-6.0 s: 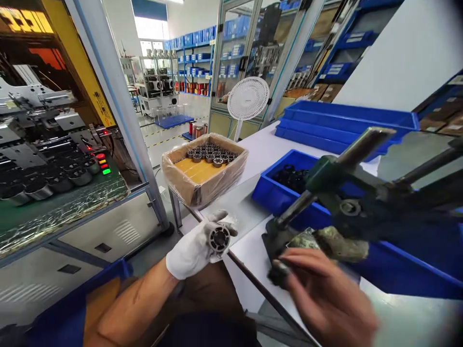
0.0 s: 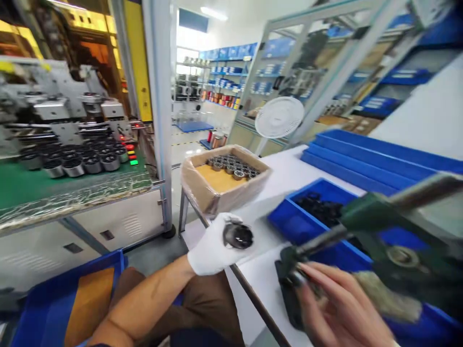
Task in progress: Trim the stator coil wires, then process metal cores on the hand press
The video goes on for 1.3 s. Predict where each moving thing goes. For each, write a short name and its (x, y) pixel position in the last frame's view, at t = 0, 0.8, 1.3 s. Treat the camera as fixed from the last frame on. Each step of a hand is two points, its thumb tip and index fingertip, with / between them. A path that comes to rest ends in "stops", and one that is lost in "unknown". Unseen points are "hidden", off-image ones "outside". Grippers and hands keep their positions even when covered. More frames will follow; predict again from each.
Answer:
slotted cylindrical metal stator core: (236, 235) (242, 267) (243, 269)
black plastic end cap: (295, 280) (257, 279) (258, 281)
left hand: (256, 257)/(246, 227) (276, 327)/(254, 249) (269, 326)/(253, 250)
right hand: (295, 279)/(299, 271) (269, 277)/(264, 268) (272, 278)/(265, 270)

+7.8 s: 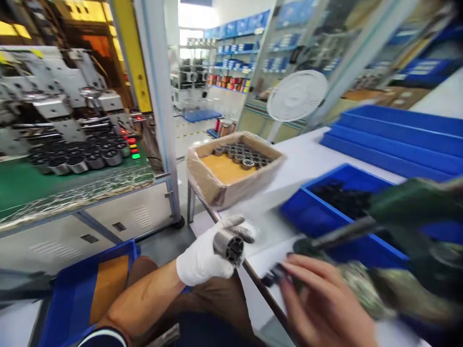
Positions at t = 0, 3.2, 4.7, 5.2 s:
slotted cylindrical metal stator core: (229, 245) (269, 219) (272, 239) (251, 251)
black plastic end cap: (273, 276) hidden (257, 235) (236, 246)
left hand: (235, 282)/(243, 220) (273, 236)/(270, 217) (272, 262)/(268, 231) (263, 295)/(260, 233)
right hand: (274, 274)/(273, 265) (337, 300)/(340, 278) unknown

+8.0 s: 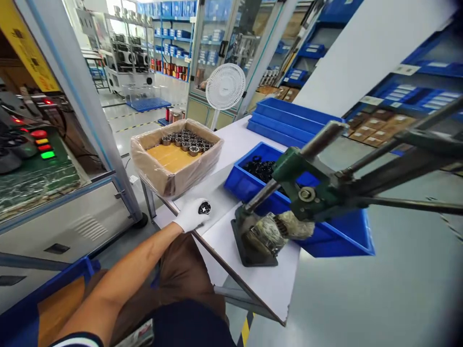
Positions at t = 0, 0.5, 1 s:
slotted cylindrical metal stator core: (203, 209) (274, 226) (273, 229)
steel press lever with red knob: (412, 204) (412, 204) (347, 235)
left hand: (209, 217)/(210, 202) (287, 247)/(281, 217) (293, 251)/(282, 217)

